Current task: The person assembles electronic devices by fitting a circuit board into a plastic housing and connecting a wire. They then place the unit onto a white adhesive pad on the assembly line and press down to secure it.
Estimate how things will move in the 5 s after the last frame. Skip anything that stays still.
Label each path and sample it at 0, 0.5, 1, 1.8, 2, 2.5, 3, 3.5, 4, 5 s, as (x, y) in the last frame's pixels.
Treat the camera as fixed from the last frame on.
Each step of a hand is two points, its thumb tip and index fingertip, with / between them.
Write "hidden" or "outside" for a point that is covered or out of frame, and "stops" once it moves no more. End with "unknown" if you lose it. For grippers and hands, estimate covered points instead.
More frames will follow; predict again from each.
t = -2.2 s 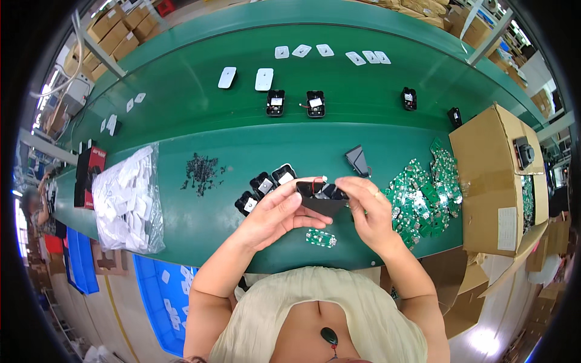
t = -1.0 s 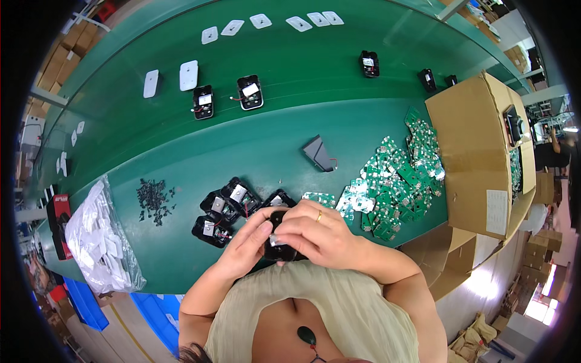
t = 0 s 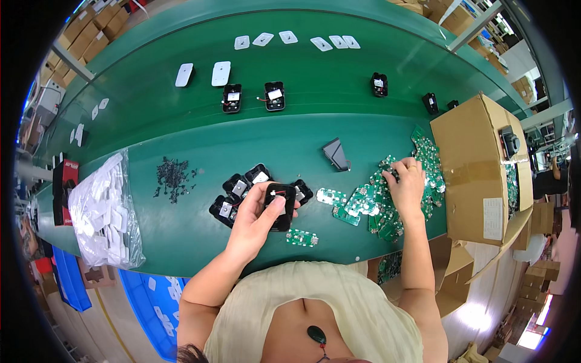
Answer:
black plastic housing: (280, 206) (281, 200) (277, 205) (260, 202) (246, 185) (246, 193) (246, 201) (246, 210) (249, 216) (251, 212)
green circuit board: (391, 170) (325, 194) (296, 194) (264, 197) hidden hidden hidden (251, 199) (255, 207) (257, 201)
left hand: (283, 197)/(287, 190) (287, 192)/(285, 185) (288, 199)/(280, 187) (272, 206)/(262, 178) (247, 203)/(242, 178) (238, 182)/(234, 169) (240, 158)/(237, 141) (258, 205)/(251, 180) (259, 215)/(252, 183) (262, 215)/(246, 176)
right hand: (387, 174)/(394, 167) (335, 205)/(340, 181) (310, 203)/(314, 191) (276, 203)/(273, 174) (254, 204)/(234, 178) (214, 167)/(209, 160) (218, 175)/(217, 169) (265, 193)/(260, 184) (273, 204)/(268, 197) (281, 205)/(273, 198)

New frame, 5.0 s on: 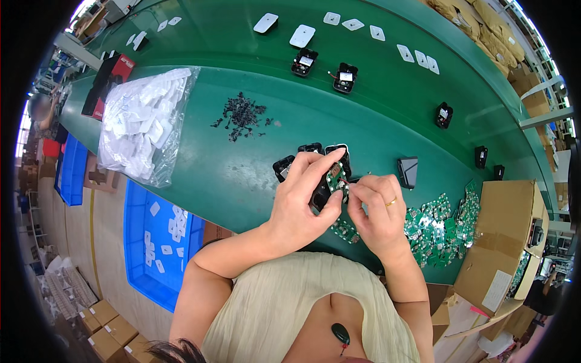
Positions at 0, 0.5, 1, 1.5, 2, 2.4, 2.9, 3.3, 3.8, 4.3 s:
black plastic housing: (327, 186) (330, 188) (332, 188) (331, 188) (328, 189) (325, 189) (332, 187) (329, 191) (340, 180) (339, 179)
green circuit board: (337, 179) (341, 181) (343, 183) (339, 181) (343, 181) (346, 193) (348, 194) (343, 197) (355, 181) (365, 179)
left hand: (333, 194)/(342, 150) (333, 193)/(345, 152) (338, 193)/(351, 153) (339, 195)/(347, 155) (340, 192)/(352, 155) (344, 195)/(357, 175) (347, 195)/(352, 178) (341, 202)/(350, 185) (344, 195)/(351, 150) (335, 184)/(349, 150)
right hand: (354, 192)/(357, 184) (354, 191)/(357, 183) (354, 194)/(357, 184) (351, 195)/(356, 189) (360, 201)/(359, 193) (362, 198)/(365, 191) (366, 206)/(361, 196) (356, 205)/(358, 199) (349, 201)/(361, 162) (357, 194)/(379, 157)

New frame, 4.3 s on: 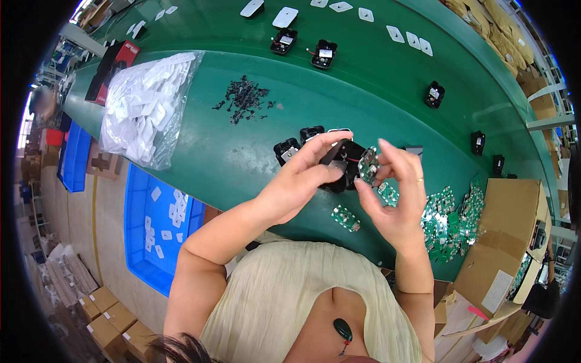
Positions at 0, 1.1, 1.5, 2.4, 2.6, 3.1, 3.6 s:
black plastic housing: (341, 164) (349, 176) (344, 165) (404, 83) (408, 85) (422, 66) (397, 33)
green circuit board: (368, 165) (350, 175) (344, 165) (403, 84) (408, 85) (419, 64) (394, 33)
white rectangular cover: (340, 6) (340, 6) (340, 6) (340, 6) (340, 6) outside (342, 26)
black plastic housing: (283, 42) (283, 42) (283, 42) (271, 40) (300, 42) (380, 78) (380, 78)
black plastic housing: (324, 54) (324, 54) (324, 54) (324, 54) (318, 46) (411, 78) (411, 78)
left hand: (337, 169)/(353, 136) (339, 176)/(349, 148) (337, 157)/(345, 139) (268, 54)/(254, 35) (296, 57)/(294, 37) (330, 11)/outside (340, 37)/(364, 37)
right hand: (359, 181)/(383, 143) (353, 182)/(359, 175) (350, 177)/(365, 136) (403, 85)/(402, 75) (411, 84)/(407, 78) (430, 66)/(421, 61) (404, 35)/(402, 37)

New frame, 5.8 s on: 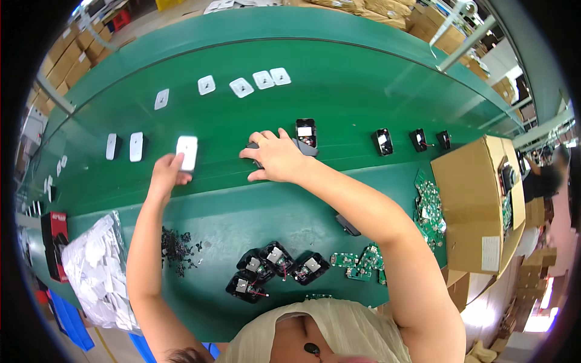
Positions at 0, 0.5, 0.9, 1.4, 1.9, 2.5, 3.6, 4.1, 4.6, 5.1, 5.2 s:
black plastic housing: (187, 156) (161, 172) stops
white rectangular cover: (186, 152) (159, 170) stops
black plastic housing: (257, 154) (378, 147) (387, 151) (370, 226) stops
black plastic housing: (306, 131) (306, 131) (306, 131) (357, 131) (372, 129) (306, 218) stops
black plastic housing: (383, 142) (396, 138) (350, 203) stops
black plastic housing: (418, 140) (418, 140) (418, 140) (418, 140) (418, 140) (414, 135) (369, 204) stops
black plastic housing: (444, 140) (444, 140) (444, 140) (444, 140) (444, 140) (444, 140) (436, 143) (395, 139) (327, 302) (304, 298) (286, 304)
black plastic housing: (348, 224) (348, 224) (348, 224) (348, 220) (360, 269) stops
left hand: (183, 147)/(185, 154) (161, 163)/(156, 165) (287, 210)/(284, 197) (338, 230)/(355, 207) (321, 243)/(327, 218) (349, 179)/(343, 154) (327, 190)/(330, 166) (287, 244)/(287, 218) (320, 294)/(321, 272) (298, 287)/(290, 272) (276, 287)/(268, 270)
right hand: (252, 174)/(244, 149) (364, 155)/(363, 125) (376, 149)/(378, 131) (342, 128)/(340, 107) (357, 132)/(360, 120) (399, 125)/(413, 115) (411, 127)/(420, 113) (389, 146)/(396, 122) (342, 294)/(338, 278) (341, 324)/(339, 314) (333, 306)/(331, 290)

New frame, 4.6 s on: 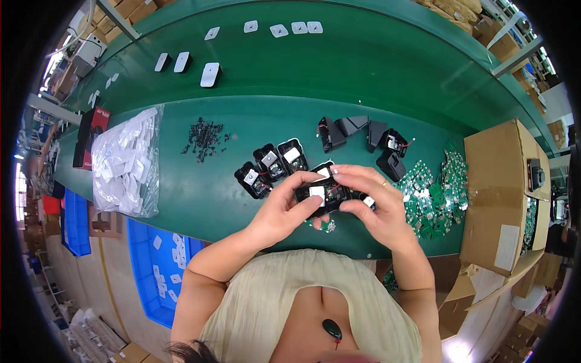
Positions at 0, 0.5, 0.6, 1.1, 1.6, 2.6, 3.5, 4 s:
black plastic housing: (321, 195) (300, 187) (279, 182) (288, 187) (285, 199) (288, 173) (303, 189) (290, 159)
green circuit board: (320, 224) (320, 224) (320, 224) (320, 224) (320, 224) (343, 173) (333, 153) (346, 164)
left hand: (319, 200)/(327, 180) (301, 193)/(298, 171) (280, 183)/(278, 163) (296, 199)/(291, 165) (292, 200)/(299, 183) (303, 163)/(301, 160) (321, 185)/(321, 173) (304, 157)/(298, 147)
right hand: (341, 205)/(339, 175) (328, 229)/(328, 208) (328, 218)/(331, 193) (305, 207)/(311, 185) (317, 198)/(321, 182) (351, 184)/(343, 169) (350, 165)/(354, 135) (361, 169)/(354, 156)

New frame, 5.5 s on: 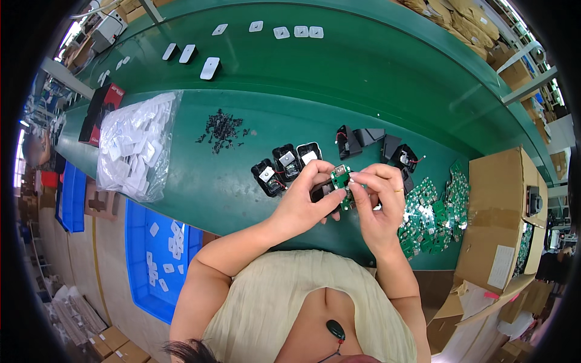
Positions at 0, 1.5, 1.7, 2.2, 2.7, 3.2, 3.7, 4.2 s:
black plastic housing: (325, 189) (320, 180) (323, 179) (313, 170) (315, 170) (317, 168) (317, 166) hidden
green circuit board: (343, 185) (341, 178) (344, 177) (331, 172) (324, 168) (327, 164) (328, 163) (336, 168)
left hand: (343, 191)/(339, 175) (333, 181)/(333, 160) (343, 186)/(337, 161) (329, 182)/(315, 147) (324, 181)/(318, 148) (320, 180)/(318, 147) (320, 176)/(324, 146) unknown
right hand: (353, 184)/(356, 174) (345, 180)/(347, 173) (348, 165)/(346, 162) (344, 167)/(346, 162) (341, 177)/(344, 169) (337, 180)/(340, 171) (337, 180)/(341, 173) (340, 180)/(343, 174)

